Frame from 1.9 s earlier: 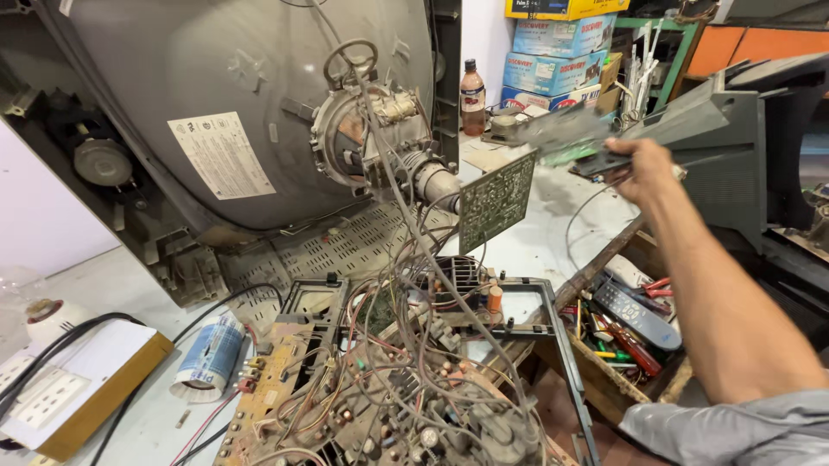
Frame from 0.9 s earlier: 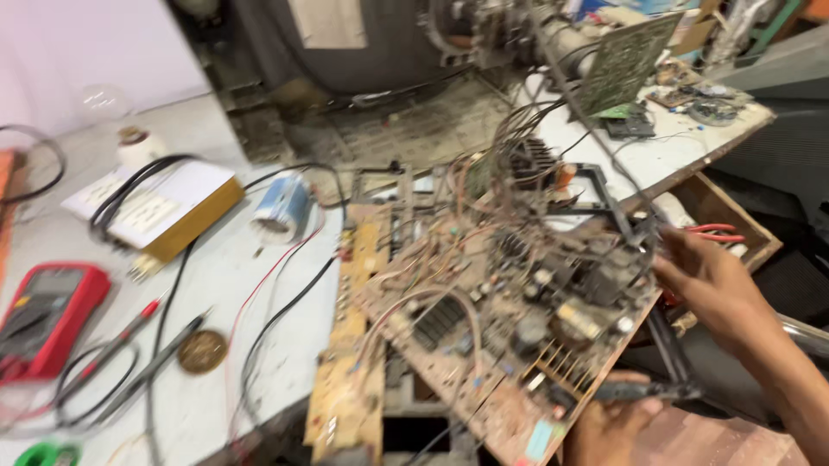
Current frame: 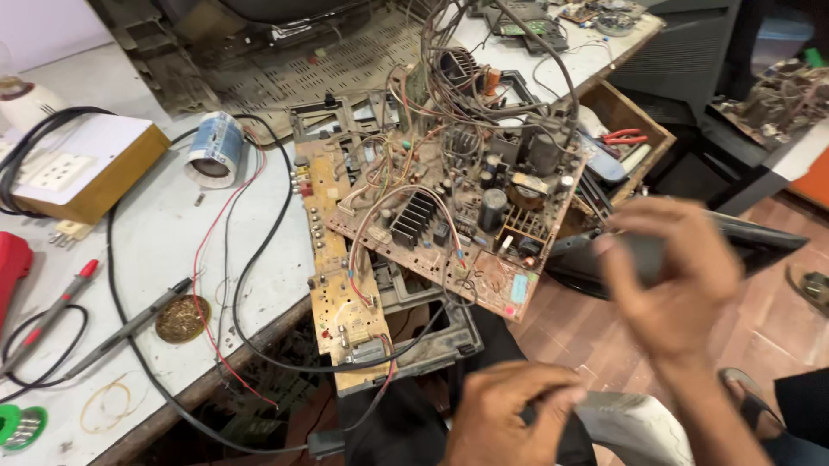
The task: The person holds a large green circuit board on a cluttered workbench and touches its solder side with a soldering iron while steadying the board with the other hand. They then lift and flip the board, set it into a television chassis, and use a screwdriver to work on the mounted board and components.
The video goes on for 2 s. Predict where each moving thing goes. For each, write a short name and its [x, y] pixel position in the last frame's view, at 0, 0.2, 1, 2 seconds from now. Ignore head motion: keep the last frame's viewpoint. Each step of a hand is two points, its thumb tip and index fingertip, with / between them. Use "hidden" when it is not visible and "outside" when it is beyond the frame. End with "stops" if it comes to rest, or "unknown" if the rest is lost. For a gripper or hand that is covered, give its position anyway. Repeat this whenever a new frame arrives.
left hand: [577, 392]/[575, 379] [572, 379]/[569, 370] [605, 383]/[602, 374] [496, 283]/[523, 233]
right hand: [608, 233]/[618, 222] [559, 264]/[577, 249] [576, 259]/[575, 237] [555, 281]/[543, 238]

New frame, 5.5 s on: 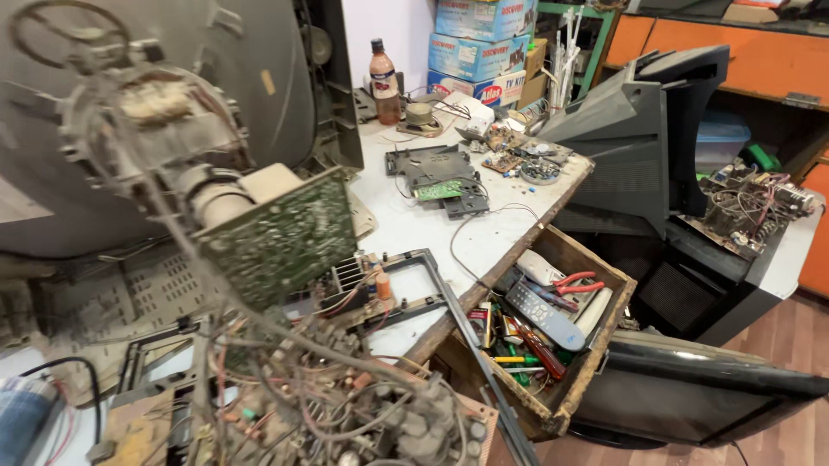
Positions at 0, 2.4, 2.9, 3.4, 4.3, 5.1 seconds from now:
dusty TV circuit board assembly on plastic tray: [330, 408] [330, 408] [330, 408] [330, 408] outside [345, 388]
blue and white cylindrical can: [22, 417] [21, 438] outside stops

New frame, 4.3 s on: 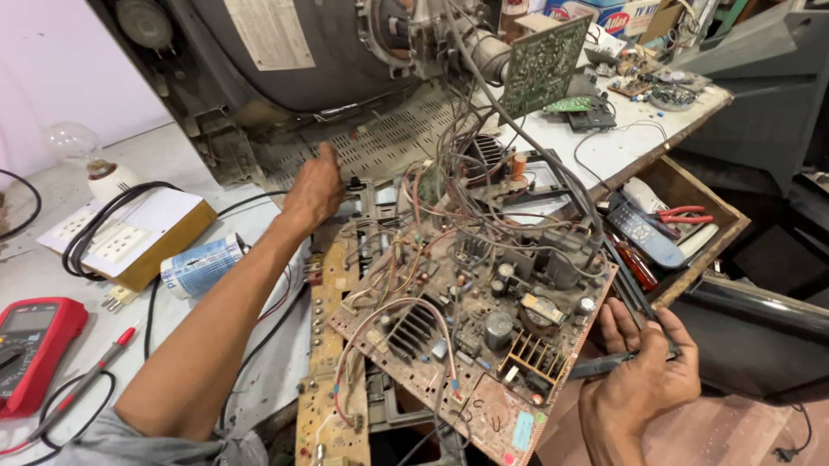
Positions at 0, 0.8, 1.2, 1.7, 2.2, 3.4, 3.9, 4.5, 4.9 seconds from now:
dusty TV circuit board assembly on plastic tray: [466, 317] [461, 263] [466, 255] [460, 264] stops
long screwdriver with red handle: [632, 263] [632, 263] [632, 263] [632, 263] [647, 240] outside outside outside outside
left hand: [331, 173]/[328, 159] [288, 183]/[276, 180] [277, 197]/[262, 188] [188, 339]/[202, 350] [298, 376]/[299, 377] [543, 245]/[561, 243] [542, 230]/[555, 235] [538, 242]/[551, 242] [538, 246]/[552, 248]
right hand: [654, 325]/[660, 313] [618, 215]/[612, 203] [594, 185]/[587, 179] [637, 253]/[647, 249] [659, 259]/[666, 261] outside outside outside outside

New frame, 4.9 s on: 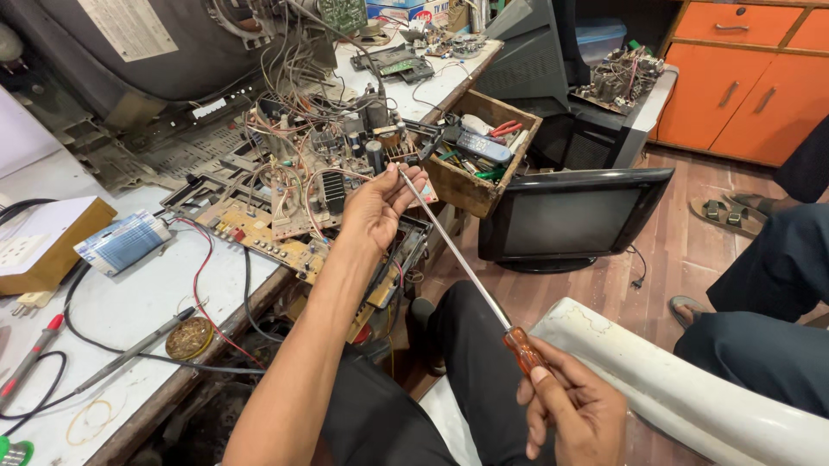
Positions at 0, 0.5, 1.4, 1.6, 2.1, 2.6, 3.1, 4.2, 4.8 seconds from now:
long screwdriver with red handle: [508, 326] [528, 319] [509, 323] [501, 320] [496, 313] [492, 311] [486, 309] [481, 307] [476, 305]
left hand: [391, 167]/[403, 168] [382, 162]/[392, 152] [388, 170]/[401, 158] [400, 194]/[400, 161] [399, 195]/[402, 164] [399, 192]/[404, 163] [394, 186]/[403, 166] [399, 174]/[409, 157] [400, 174]/[411, 156]
right hand: [540, 372]/[526, 338] [557, 368]/[549, 336] [538, 371]/[528, 340] [527, 366]/[520, 336] [519, 357]/[515, 327] [516, 355]/[510, 325] [509, 354]/[504, 324] [491, 340]/[490, 334] [506, 323]/[475, 340]

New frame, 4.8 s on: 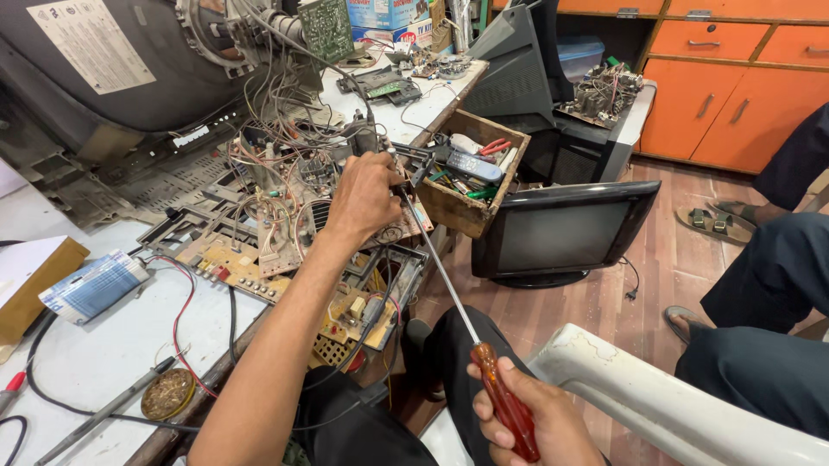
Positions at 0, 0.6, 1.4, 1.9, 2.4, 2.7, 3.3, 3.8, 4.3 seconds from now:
left hand: [390, 200]/[401, 182] [389, 202]/[401, 184] [390, 205]/[401, 181] [445, 339]/[440, 304] [459, 302]/[480, 293] [457, 299]/[469, 295] [451, 291]/[465, 284] stops
right hand: [507, 355]/[476, 373] [497, 358]/[481, 369] [497, 355]/[472, 379] [509, 355]/[463, 370] [499, 347]/[479, 391] [490, 370]/[460, 366] [493, 367]/[455, 364] [493, 368]/[461, 363] [494, 366]/[462, 358]

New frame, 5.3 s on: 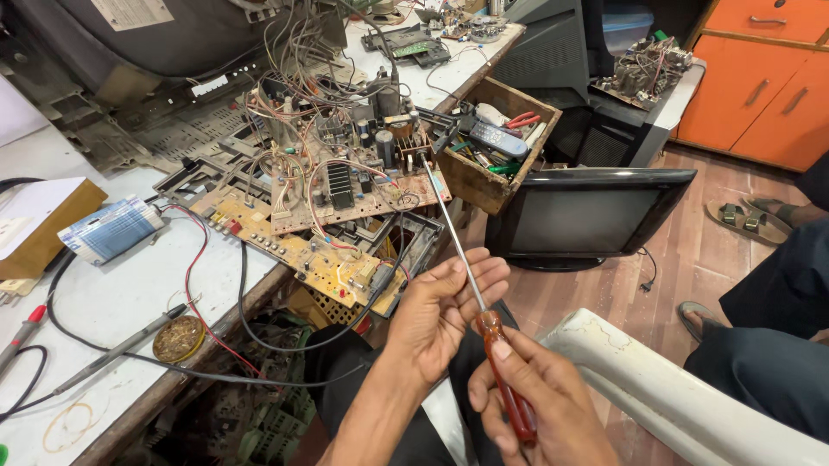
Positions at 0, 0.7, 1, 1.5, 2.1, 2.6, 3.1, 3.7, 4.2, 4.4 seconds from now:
left hand: [460, 266]/[481, 256] [467, 258]/[486, 252] [474, 284]/[489, 276] [403, 190]/[418, 137] [409, 210]/[420, 137] [423, 223]/[421, 134] stops
right hand: [501, 349]/[478, 325] [508, 359]/[501, 319] [511, 357]/[503, 315] [490, 362]/[497, 300] [504, 337]/[499, 301] [499, 346]/[498, 311] [519, 331]/[489, 327] [515, 333]/[493, 346] [513, 329]/[477, 343] [510, 339]/[489, 347]

